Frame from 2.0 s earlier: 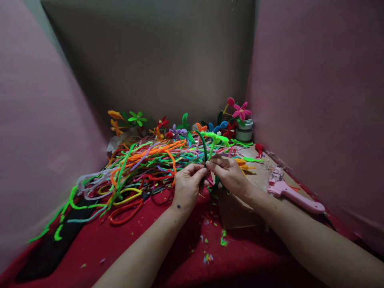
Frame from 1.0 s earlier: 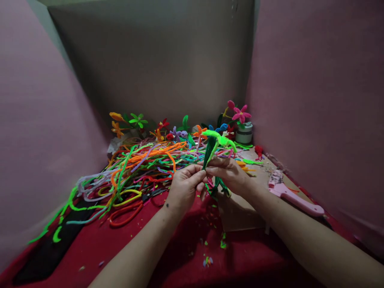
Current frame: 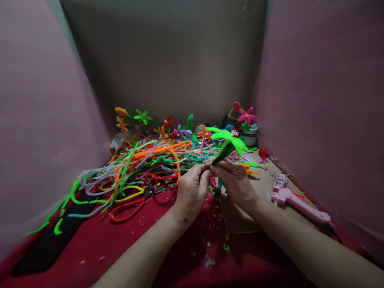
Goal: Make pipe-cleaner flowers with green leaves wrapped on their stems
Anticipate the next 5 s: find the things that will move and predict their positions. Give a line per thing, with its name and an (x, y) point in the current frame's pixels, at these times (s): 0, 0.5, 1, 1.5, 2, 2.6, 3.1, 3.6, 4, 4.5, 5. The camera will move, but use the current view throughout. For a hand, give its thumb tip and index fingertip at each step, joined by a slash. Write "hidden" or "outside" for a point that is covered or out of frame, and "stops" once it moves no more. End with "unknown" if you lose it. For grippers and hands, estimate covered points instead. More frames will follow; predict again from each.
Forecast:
lime green pipe-cleaner flower with dark green leaf: (222, 152) (221, 149) (230, 156) (229, 154) (235, 165) (222, 150) (228, 156) (221, 148) (229, 154) (222, 149) (222, 149)
left hand: (210, 172)/(213, 169) (215, 171)/(215, 172) (218, 180)/(215, 185) (211, 173)/(214, 178) (216, 189)/(212, 196) (213, 174)/(214, 182) (213, 184)/(210, 191) (211, 171)/(213, 180) (215, 181)/(216, 187) (209, 172)/(212, 178) (214, 176)/(212, 182)
right hand: (211, 167)/(207, 166) (216, 173)/(209, 165) (219, 177)/(213, 172) (214, 168)/(211, 165) (218, 186)/(213, 178) (213, 171)/(214, 165) (216, 180)/(210, 173) (211, 170)/(211, 165) (217, 178)/(212, 174) (211, 167)/(206, 162) (214, 171)/(209, 165)

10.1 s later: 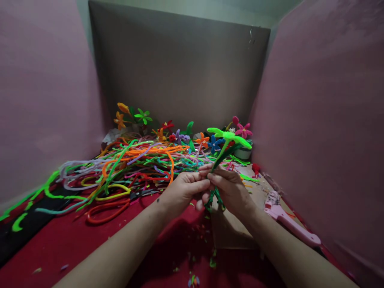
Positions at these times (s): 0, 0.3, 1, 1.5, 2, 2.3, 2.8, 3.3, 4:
left hand: (212, 182)/(213, 192) (206, 181)/(207, 190) (210, 181)/(209, 189) (209, 181)/(206, 187) (207, 181)/(208, 187) (207, 176)/(204, 187) (208, 180)/(207, 187) (208, 178)/(209, 186) (206, 177)/(202, 185)
right hand: (209, 176)/(203, 172) (207, 174)/(201, 180) (208, 173)/(206, 180) (209, 177)/(201, 169) (207, 174)/(203, 172) (207, 176)/(201, 169) (208, 176)/(202, 174) (207, 176)/(198, 172) (206, 175)/(203, 182)

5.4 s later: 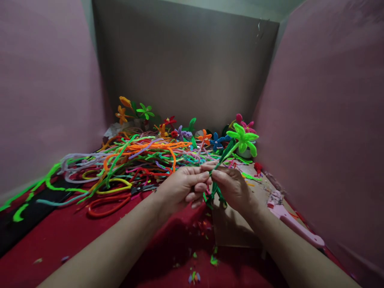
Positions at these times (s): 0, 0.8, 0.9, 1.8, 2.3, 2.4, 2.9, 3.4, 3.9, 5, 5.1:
lime green pipe-cleaner flower with dark green leaf: (229, 152) (229, 153) (230, 153) (230, 152) (226, 153) (222, 150) (224, 153) (225, 152) (227, 156) (204, 157) (203, 158)
left hand: (210, 174)/(210, 183) (212, 175)/(213, 185) (212, 175)/(212, 187) (211, 175)/(210, 186) (204, 176)/(209, 179) (207, 174)/(207, 182) (204, 178)/(208, 178) (209, 178)/(208, 186) (208, 180)/(208, 180) (210, 178)/(203, 180) (210, 177)/(203, 182)
right hand: (211, 173)/(205, 180) (211, 172)/(204, 181) (211, 170)/(204, 177) (210, 178)/(202, 172) (207, 172)/(200, 171) (207, 172)/(199, 166) (207, 172)/(200, 170) (209, 177)/(202, 166) (208, 172)/(204, 174) (200, 184)/(196, 185) (198, 184)/(194, 184)

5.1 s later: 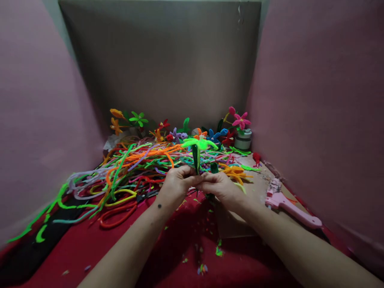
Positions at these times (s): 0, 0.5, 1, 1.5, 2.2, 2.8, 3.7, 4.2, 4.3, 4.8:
lime green pipe-cleaner flower with dark green leaf: (197, 161) (194, 158) (197, 159) (194, 159) (192, 164) (191, 163) (191, 162) (192, 162) (189, 164) (193, 163)
left hand: (205, 178)/(200, 184) (204, 179)/(205, 181) (204, 177)/(207, 178) (204, 178)/(199, 181) (200, 174)/(202, 178) (202, 175)/(197, 180) (202, 176)/(198, 181) (203, 178)/(200, 180) (202, 176)/(197, 182) (200, 174)/(205, 174)
right hand: (195, 186)/(192, 186) (196, 188)/(196, 198) (204, 192)/(194, 200) (197, 190)/(192, 200) (198, 187)/(186, 207) (196, 189)/(189, 202) (197, 192)/(193, 202) (195, 193)/(192, 207) (197, 185)/(189, 207) (198, 196)/(191, 208)

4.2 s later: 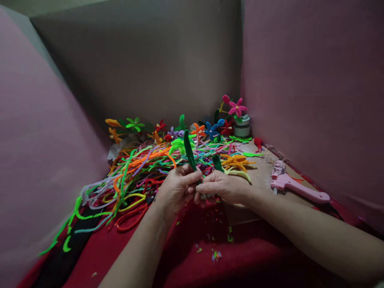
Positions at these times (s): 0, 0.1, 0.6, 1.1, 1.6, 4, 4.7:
lime green pipe-cleaner flower with dark green leaf: (190, 158) (188, 160) (191, 159) (190, 157) (192, 162) (189, 167) (189, 165)
scissors with red and yellow handles: (145, 202) (145, 202) (145, 202) (145, 202) (145, 202) hidden (174, 236)
left hand: (203, 172)/(201, 174) (202, 170)/(198, 177) (199, 169)/(204, 168) (199, 171)/(204, 166) (198, 169)/(202, 170) unknown

